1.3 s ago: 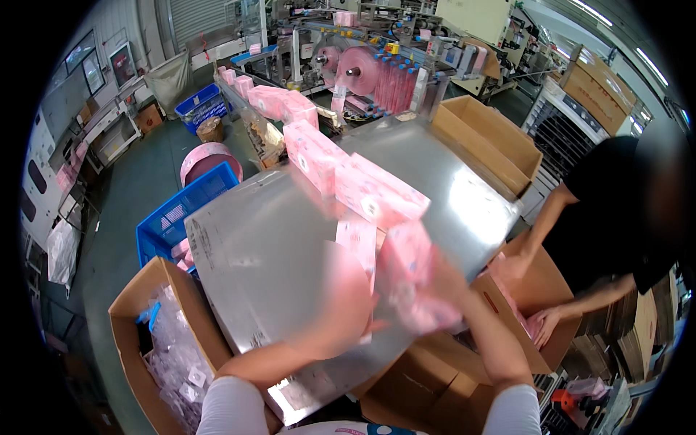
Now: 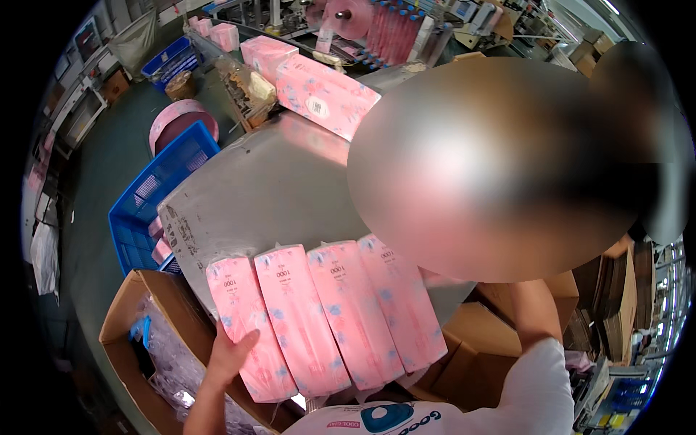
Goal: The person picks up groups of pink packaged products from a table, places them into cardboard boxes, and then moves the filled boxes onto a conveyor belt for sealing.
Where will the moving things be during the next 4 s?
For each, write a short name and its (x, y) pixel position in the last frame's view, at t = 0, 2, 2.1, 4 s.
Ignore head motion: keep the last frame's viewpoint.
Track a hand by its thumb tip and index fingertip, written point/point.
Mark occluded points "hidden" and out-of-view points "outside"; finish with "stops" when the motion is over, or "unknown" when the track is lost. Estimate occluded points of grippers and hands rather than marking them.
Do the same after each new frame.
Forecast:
row of pink tissue packs: (337, 315) (442, 367) (440, 367) (452, 373)
left hand: (256, 334)/(232, 306) (229, 367)/(226, 365) (231, 366)/(229, 364) (289, 305)/(269, 293)
right hand: (436, 235)/(439, 218) (425, 348)/(441, 332) (427, 341)/(442, 328) (467, 384)/(467, 376)

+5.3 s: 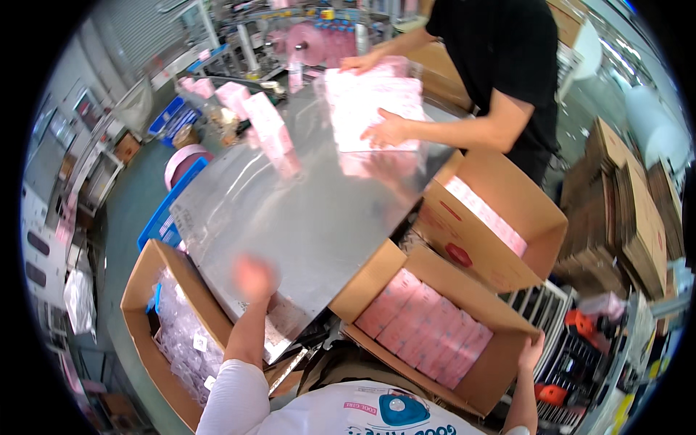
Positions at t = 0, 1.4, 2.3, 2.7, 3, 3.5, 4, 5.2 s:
row of pink tissue packs: (266, 125) (245, 166) (219, 225) (221, 223) (226, 215) (248, 225) (256, 208) (454, 348)
brown cardboard box with red logo: (435, 330) (386, 276) stops
left hand: (261, 262)/(255, 258) (257, 176)/(254, 173) (218, 243)/(199, 234) (218, 241)/(200, 231) (217, 241)/(198, 230) (195, 241)/(200, 243) (196, 233)/(207, 239) (389, 290)/(397, 299)
right hand: (531, 338)/(539, 329) (316, 187)/(322, 149) (243, 173)/(246, 163) (279, 129)/(287, 103) (279, 213)/(279, 180) (261, 118)/(261, 87) (303, 165)/(311, 161) (479, 408)/(486, 398)

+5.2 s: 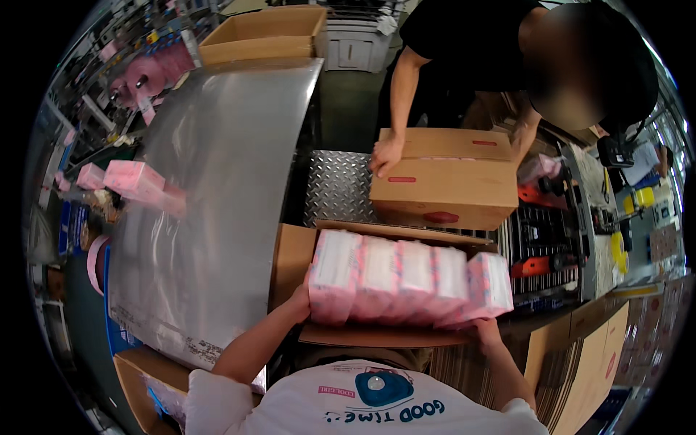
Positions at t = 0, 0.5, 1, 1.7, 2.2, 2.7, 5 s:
brown cardboard box with red logo: (381, 291) (381, 291) (381, 291) (419, 284) (410, 272) (439, 248) hidden
left hand: (311, 269)/(326, 271) (366, 275)/(360, 242) (319, 292)/(318, 284) (380, 308)/(371, 277) (375, 214)/(362, 206) (401, 251)/(375, 233) (260, 161)/(234, 136)
right hand: (469, 322)/(469, 308) (415, 270)/(442, 248) (483, 279)/(494, 271) (469, 320)/(473, 304) (460, 292)/(495, 279) (484, 235)/(505, 221) unknown

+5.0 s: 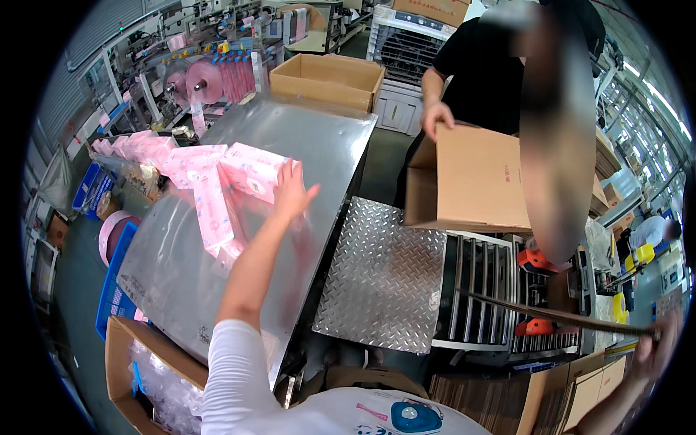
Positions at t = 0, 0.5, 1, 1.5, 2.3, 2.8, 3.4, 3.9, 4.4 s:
brown cardboard box with red logo: (560, 315) (509, 306) (509, 307) (426, 329) (444, 279) (429, 316) (437, 307) (395, 300) (477, 300)
left hand: (317, 188)/(298, 160) (251, 235)/(254, 220) (360, 287)/(357, 231) (408, 318)/(402, 311) (404, 300)/(411, 288) (409, 346)/(396, 341) (432, 263)/(416, 234) (344, 266)/(335, 243) (372, 291)/(370, 293)
right hand: (640, 335)/(660, 320) (644, 271)/(637, 271) (647, 294)/(636, 283) (507, 334)/(523, 306) (521, 274)/(522, 279) (476, 339)/(483, 338) (480, 319)/(504, 297) (466, 330)/(450, 329) (474, 334)/(458, 317)

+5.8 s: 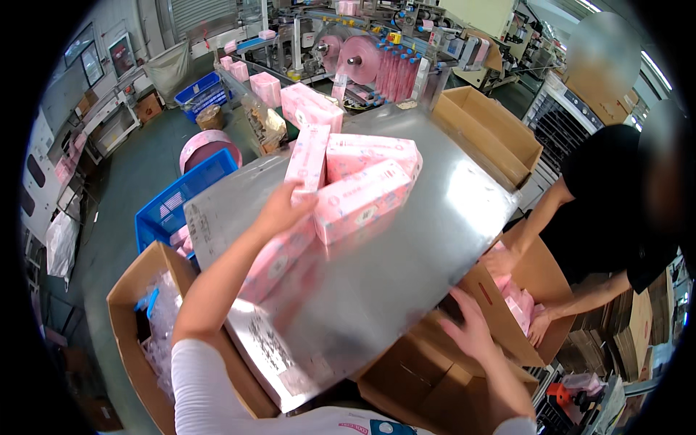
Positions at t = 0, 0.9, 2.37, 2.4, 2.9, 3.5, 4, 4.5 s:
row of pink tissue packs: (332, 201) (333, 211) (315, 257) (319, 259) (327, 281) (470, 393) (458, 392) (430, 388)
single pink tissue pack: hidden (255, 214) (248, 254) (249, 255) (219, 250) (395, 324) (414, 356) (414, 356)
left hand: (315, 203)/(301, 181) (256, 225)/(257, 183) (242, 239)/(249, 247) (244, 239)/(252, 247) (223, 257)/(241, 253) (397, 339)/(403, 337) (353, 318)/(351, 315) (196, 366)/(189, 373)
right hand: (444, 321)/(455, 290) (429, 204)/(441, 178) (399, 254)/(402, 256) (398, 267)/(401, 268) (419, 354)/(419, 326) outside (460, 423)/(490, 405) (448, 378)/(467, 377)

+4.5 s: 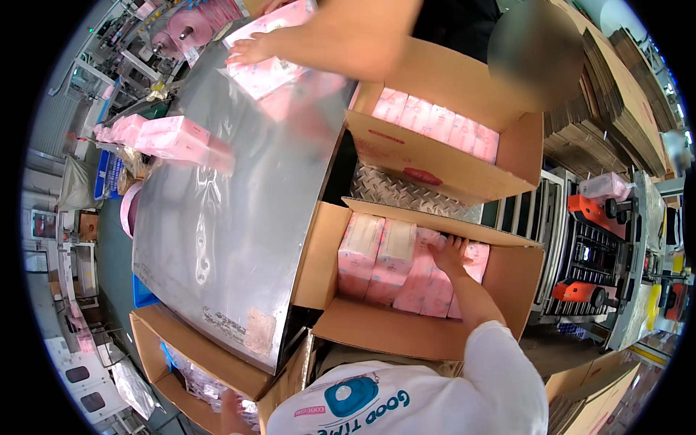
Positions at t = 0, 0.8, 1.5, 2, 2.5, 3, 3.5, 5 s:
row of pink tissue packs: (413, 270) (429, 268) stops
single pink tissue pack: (359, 253) (359, 253) (355, 260) (334, 320) (315, 353) (287, 382) (286, 373) (277, 367)
left hand: (230, 382)/(236, 391) (237, 369)/(244, 372) (216, 362)/(220, 360) (216, 315)/(214, 300) (254, 329)/(259, 324) (241, 347)/(245, 348) (248, 355)/(255, 354) (223, 337)/(236, 339)
right hand: (428, 247)/(452, 234) (360, 278)/(363, 256) (356, 280)/(357, 278) (342, 368)/(333, 367) (330, 403)/(317, 406) (267, 376)/(259, 353) (284, 352)/(297, 362) (286, 382)/(277, 376)

